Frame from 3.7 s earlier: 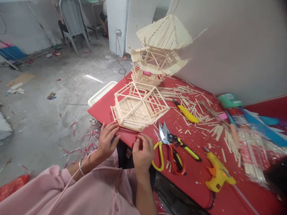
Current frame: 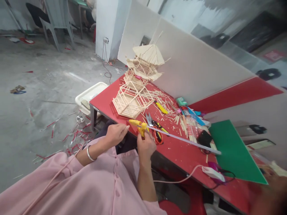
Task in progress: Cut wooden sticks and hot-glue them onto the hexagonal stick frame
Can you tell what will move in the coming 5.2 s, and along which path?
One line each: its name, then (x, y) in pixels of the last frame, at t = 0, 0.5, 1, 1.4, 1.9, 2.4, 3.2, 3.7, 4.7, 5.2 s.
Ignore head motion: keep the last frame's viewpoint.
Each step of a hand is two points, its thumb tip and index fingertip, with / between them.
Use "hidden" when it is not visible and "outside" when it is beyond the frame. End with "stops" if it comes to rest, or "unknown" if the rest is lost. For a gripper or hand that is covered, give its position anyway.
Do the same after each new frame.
yellow hot glue gun: (140, 127) (154, 129) (145, 123) (147, 124) (139, 125) (122, 122) (170, 139) (113, 117) (177, 138) (181, 147)
left hand: (128, 127)/(124, 134) (131, 133)/(127, 137) (133, 120)/(131, 121) (134, 118)/(131, 121) (129, 134)/(126, 136) (112, 122)/(117, 120) (131, 126)/(131, 128) (102, 106)/(101, 111) (136, 126)/(137, 128) (172, 115)/(169, 118)
right hand: (143, 132)/(143, 130) (153, 137)/(155, 133) (145, 130)/(149, 125) (146, 131)/(149, 126) (137, 132)/(139, 128) (126, 128)/(126, 121) (163, 144)/(166, 144) (118, 124)/(116, 117) (179, 145)/(169, 146) (179, 150)/(182, 150)

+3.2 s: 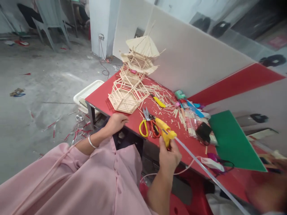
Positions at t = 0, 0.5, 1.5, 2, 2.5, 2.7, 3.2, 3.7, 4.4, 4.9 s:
yellow hot glue gun: (166, 132) (109, 113) (174, 130) (179, 139) stops
left hand: (127, 121)/(128, 123) (97, 103)/(96, 108) (132, 120)/(133, 123) (168, 108)/(165, 111) (166, 142)/(156, 143) (166, 153)/(170, 156) (117, 114)/(116, 115) (110, 113)/(112, 117) (120, 116)/(114, 125) (108, 120)/(109, 119)
right hand: (160, 137)/(163, 137) (113, 120)/(112, 112) (175, 138)/(166, 139) (177, 142)/(180, 142) (171, 145)/(171, 144) (181, 149)/(189, 143) (144, 122)/(144, 120) (120, 120)/(117, 121) (120, 122)/(117, 120) (126, 125)/(125, 113)

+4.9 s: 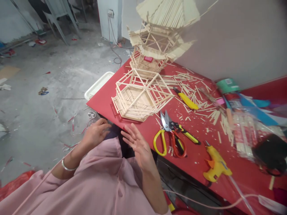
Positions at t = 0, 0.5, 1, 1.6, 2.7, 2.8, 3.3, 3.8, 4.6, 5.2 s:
scissors with yellow and red handles: (168, 136) (168, 136) (168, 136) (168, 136) (168, 136) (168, 136) (168, 136) (168, 136) (168, 130) (182, 134)
black and yellow snips: (182, 131) (182, 131) (182, 131) (182, 131) (182, 131) (182, 131) (182, 131) (182, 131) (182, 131) (175, 127)
left hand: (111, 130)/(113, 128) (122, 132)/(122, 134) (122, 135)/(122, 140) (114, 118)/(111, 120) (112, 112)/(110, 116) (109, 121)/(107, 125) (107, 125)/(99, 130) (112, 124)/(114, 125) (135, 132)/(139, 132) (143, 126)/(145, 127)
right hand: (132, 144)/(131, 124) (130, 145)/(129, 127) (128, 142)/(122, 135) (129, 131)/(124, 126) (130, 130)/(125, 126) (130, 130)/(125, 125) (118, 136)/(114, 135) (129, 137)/(125, 132) (164, 134)/(178, 131) (179, 137)/(191, 136)

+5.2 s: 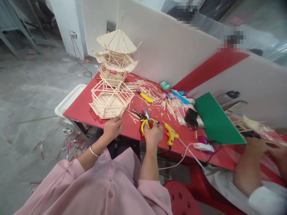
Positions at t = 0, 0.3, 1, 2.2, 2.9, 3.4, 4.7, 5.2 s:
short wooden stick: hidden hidden hidden hidden hidden hidden (109, 124) (99, 123)
left hand: (121, 123)/(123, 123) (119, 125)/(123, 126) (119, 129)/(121, 131) (121, 126)/(122, 125) (132, 124)/(134, 124) (130, 123)/(132, 123) (109, 121)/(108, 125) (98, 121)/(100, 123)
right hand: (147, 123)/(154, 121) (144, 121)/(144, 118) (138, 126)/(137, 125) (137, 123)/(134, 123) (147, 111)/(146, 109) (146, 105)/(146, 105) (111, 126)/(109, 123) (102, 127)/(99, 125)

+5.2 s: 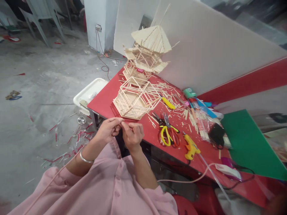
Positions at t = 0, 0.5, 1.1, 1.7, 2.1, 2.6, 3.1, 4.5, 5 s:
short wooden stick: (122, 121) (120, 108) (124, 107) (123, 107) (124, 105) (146, 128) (150, 124) (130, 119) (130, 118)
left hand: (123, 119)/(123, 121) (119, 110)/(119, 110) (121, 108)/(118, 110) (120, 108)/(119, 110) (122, 108)/(119, 109) (151, 129)/(147, 126) (154, 124)/(149, 125) (130, 119)/(129, 119) (132, 118)/(129, 119)
right hand: (124, 126)/(121, 122) (127, 128)/(126, 126) (129, 131)/(127, 129) (128, 131)/(127, 129) (128, 131)/(127, 130) (143, 136)/(139, 134) (171, 137)/(167, 134) (151, 130)/(148, 129) (156, 129)/(152, 128)

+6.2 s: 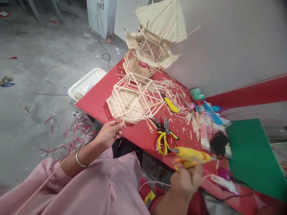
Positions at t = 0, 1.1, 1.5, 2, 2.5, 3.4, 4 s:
yellow hot glue gun: (192, 158) (144, 127) (145, 128) (145, 128) (145, 128) (163, 142) (170, 140)
right hand: (176, 156)/(183, 155) (142, 130)/(148, 131) (142, 131)/(147, 132) (143, 131)/(148, 132) (142, 131)/(147, 133) (153, 141)/(159, 147) (170, 146)/(171, 143)

